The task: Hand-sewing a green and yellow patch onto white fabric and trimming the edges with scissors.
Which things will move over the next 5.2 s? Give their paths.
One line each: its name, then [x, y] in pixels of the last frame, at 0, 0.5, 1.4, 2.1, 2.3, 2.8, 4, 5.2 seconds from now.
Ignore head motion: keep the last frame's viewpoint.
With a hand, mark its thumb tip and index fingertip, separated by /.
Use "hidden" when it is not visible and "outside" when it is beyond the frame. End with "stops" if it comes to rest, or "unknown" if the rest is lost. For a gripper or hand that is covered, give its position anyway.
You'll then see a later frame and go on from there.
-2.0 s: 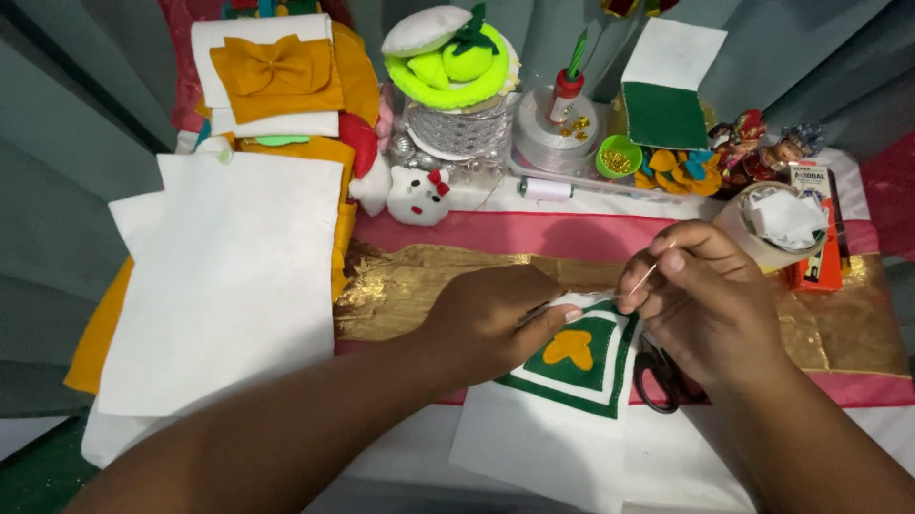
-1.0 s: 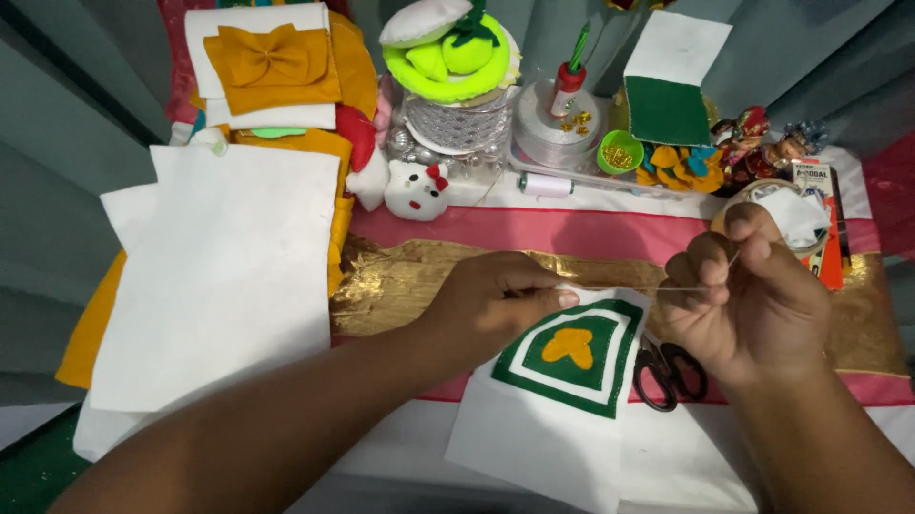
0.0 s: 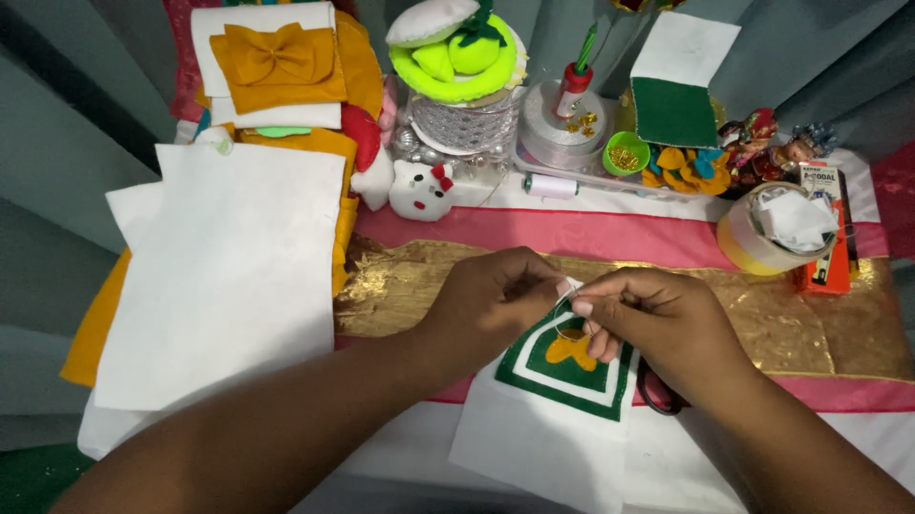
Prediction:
sewing needle with thread: [570, 296] [571, 297] [575, 296] [573, 297] [575, 297] [562, 288] [569, 291] [590, 303]
left hand: [563, 288]/[562, 292] [564, 294]/[569, 299] [560, 293]/[566, 294] [558, 289]/[567, 288] [569, 291]/[571, 292] [550, 278]/[555, 271] [554, 282]/[562, 277] [577, 326]/[582, 332]
right hand: [581, 306]/[574, 305] [582, 307]/[572, 303] [585, 302]/[580, 302] [585, 301]/[579, 302] [587, 299]/[581, 303] [570, 328]/[578, 281] [544, 334]/[578, 293] [601, 286]/[591, 271]

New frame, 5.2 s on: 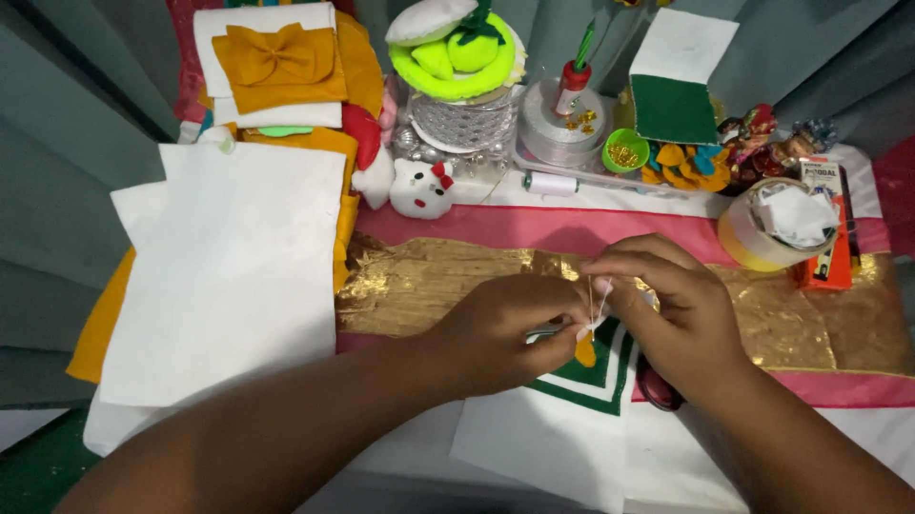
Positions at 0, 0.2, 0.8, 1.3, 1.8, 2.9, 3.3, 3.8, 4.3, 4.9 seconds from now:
sewing needle with thread: [590, 298] [590, 312] [593, 309] [605, 295] [722, 250] [571, 296] [571, 299] [573, 298] [565, 296] [573, 301]
left hand: [577, 320]/[582, 326] [570, 306]/[577, 304] [578, 318]/[582, 322] [574, 310]/[582, 311] [565, 297]/[571, 304] [564, 289]/[568, 289] [564, 294]/[572, 299] [566, 293]/[558, 289] [558, 275]/[565, 266] [561, 290]/[560, 278]
right hand: [601, 281]/[591, 266] [595, 288]/[586, 281] [606, 264]/[593, 237] [622, 274]/[622, 268] [743, 223]/[726, 227] [579, 305]/[572, 313] [582, 308]/[572, 310] [580, 302]/[577, 304] [571, 321]/[568, 286] [562, 338]/[578, 308]

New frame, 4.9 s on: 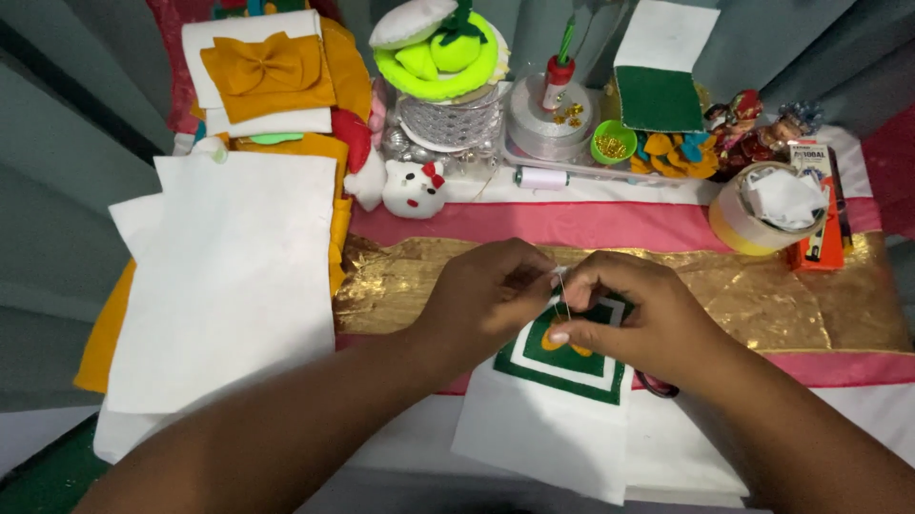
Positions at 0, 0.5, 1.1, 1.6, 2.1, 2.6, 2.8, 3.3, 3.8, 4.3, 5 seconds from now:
sewing needle with thread: [563, 293] [556, 295] [557, 298] [573, 305] [575, 309] [575, 300] [575, 304] [588, 271] [587, 284] [679, 231] [685, 213]
left hand: [551, 282]/[550, 270] [549, 277]/[547, 267] [550, 278]/[563, 262] [567, 288]/[584, 278] [563, 289]/[572, 280] [557, 286]/[565, 278] [557, 286]/[563, 284] [566, 303]/[577, 299] [566, 301]/[579, 298] [561, 292]/[565, 298] [556, 289]/[538, 303]
right hand: [555, 329]/[569, 299] [552, 324]/[558, 298] [590, 269]/[589, 257] [580, 276]/[574, 268] [578, 295]/[569, 273] [568, 366]/[564, 268] [563, 358]/[564, 271] [567, 337]/[587, 243] [590, 273]/[585, 268] [693, 203]/[686, 211] [704, 202]/[697, 208]

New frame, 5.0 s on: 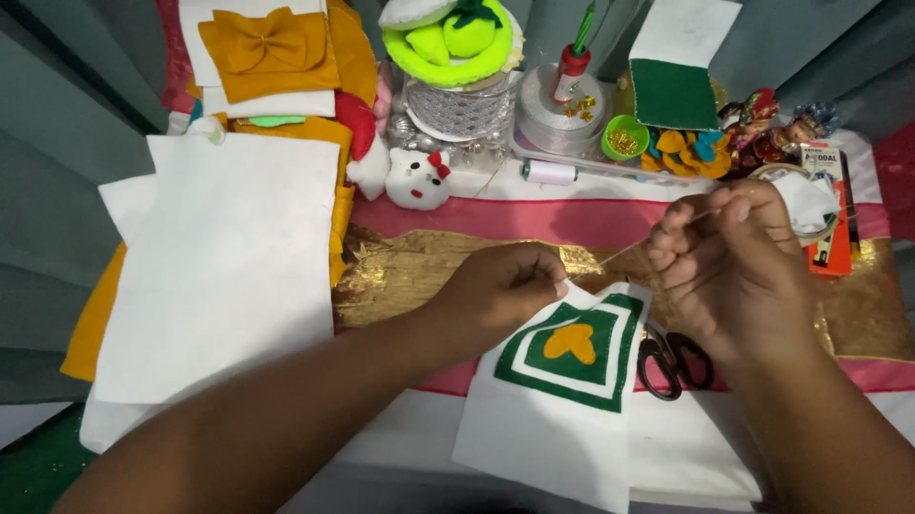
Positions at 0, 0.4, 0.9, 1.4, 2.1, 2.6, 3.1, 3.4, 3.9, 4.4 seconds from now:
white felt piece with green and yellow butterfly patch: [562, 373] [562, 377] [565, 377] [562, 375] [559, 375] [559, 374] [558, 374] [559, 372] [564, 371] [670, 249]
sewing needle with thread: [705, 214] [684, 213] [635, 221] hidden hidden hidden hidden hidden hidden hidden
black-handled scissors: [666, 350] [666, 350] [666, 350] [666, 350] [685, 338] [630, 320] [629, 319] [689, 326] [695, 326] hidden
left hand: [566, 288]/[547, 302] [568, 296]/[563, 307] [571, 300]/[567, 300] [560, 267]/[555, 260] [558, 254]/[552, 242] [557, 254]/[556, 236] [558, 252]/[558, 243] [539, 242]/[544, 232] [562, 274]/[536, 295] [500, 210]/[526, 221]
right hand: [726, 203]/[718, 209] [709, 210]/[700, 211] [648, 220]/[640, 213] [703, 340]/[679, 312] [699, 378]/[694, 322] [644, 362]/[633, 305] [646, 356]/[632, 305] [691, 350]/[689, 304] [689, 341]/[707, 300] [746, 209]/[723, 204]

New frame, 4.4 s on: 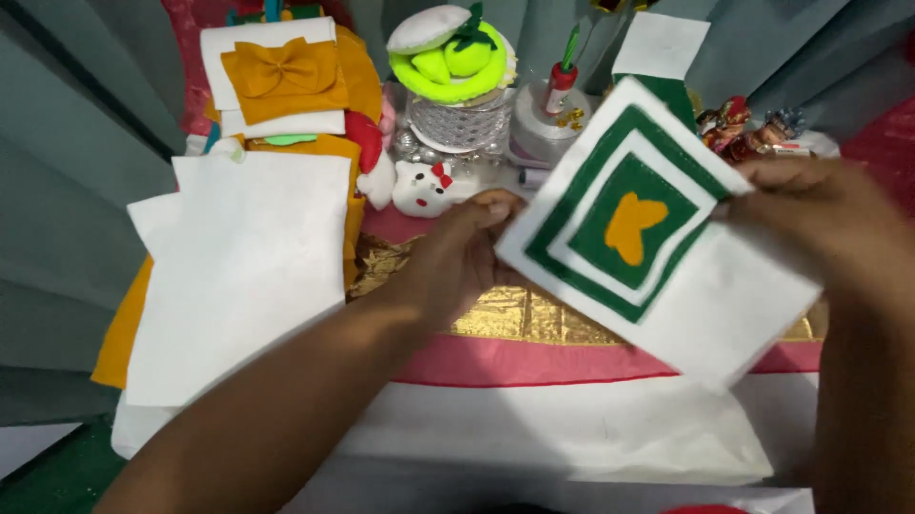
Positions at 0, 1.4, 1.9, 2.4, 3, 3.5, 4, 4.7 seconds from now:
white felt piece with green and yellow butterfly patch: [658, 240] [572, 258] [573, 275] [573, 275] [572, 280] [571, 277] [565, 279] [569, 287]
left hand: [503, 210]/[527, 220] [546, 246]/[547, 222] [522, 221]/[534, 215] [523, 217]/[537, 219] [497, 231]/[510, 236] [536, 223]/[519, 233] [510, 211]/[515, 199] [534, 230]/[540, 215]
right hand: [724, 203]/[703, 200] [646, 223]/[609, 175] [619, 223]/[605, 201] [634, 214]/[622, 189] [652, 224]/[649, 234] [636, 221]/[634, 224] [641, 219]/[630, 227] [609, 225]/[620, 181]

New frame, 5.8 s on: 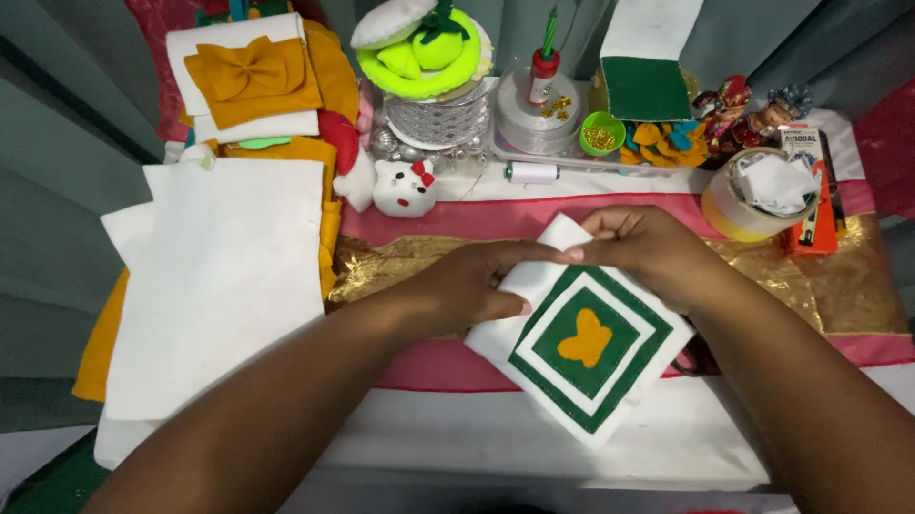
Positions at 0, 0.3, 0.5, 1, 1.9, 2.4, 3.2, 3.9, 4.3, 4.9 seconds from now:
white felt piece with green and yellow butterfly patch: [579, 330] [571, 323] [564, 326] [570, 328] [587, 330] [587, 298] [538, 315] [551, 316] stops
left hand: [527, 309]/[567, 260] [538, 296]/[564, 260] [537, 289]/[562, 263] [540, 300]/[570, 265] [555, 303]/[562, 273] [519, 249]/[527, 220] [562, 386]/[540, 261] [534, 409]/[549, 271] [569, 352]/[563, 267] [539, 393]/[559, 281]
right hand: [567, 262]/[565, 250] [575, 248]/[580, 235] [571, 248]/[573, 238] [569, 244]/[570, 238] [588, 212]/[580, 247] [614, 195]/[606, 223] [522, 331]/[531, 253] [536, 387]/[551, 254] [579, 256]/[580, 192] [532, 348]/[558, 239]

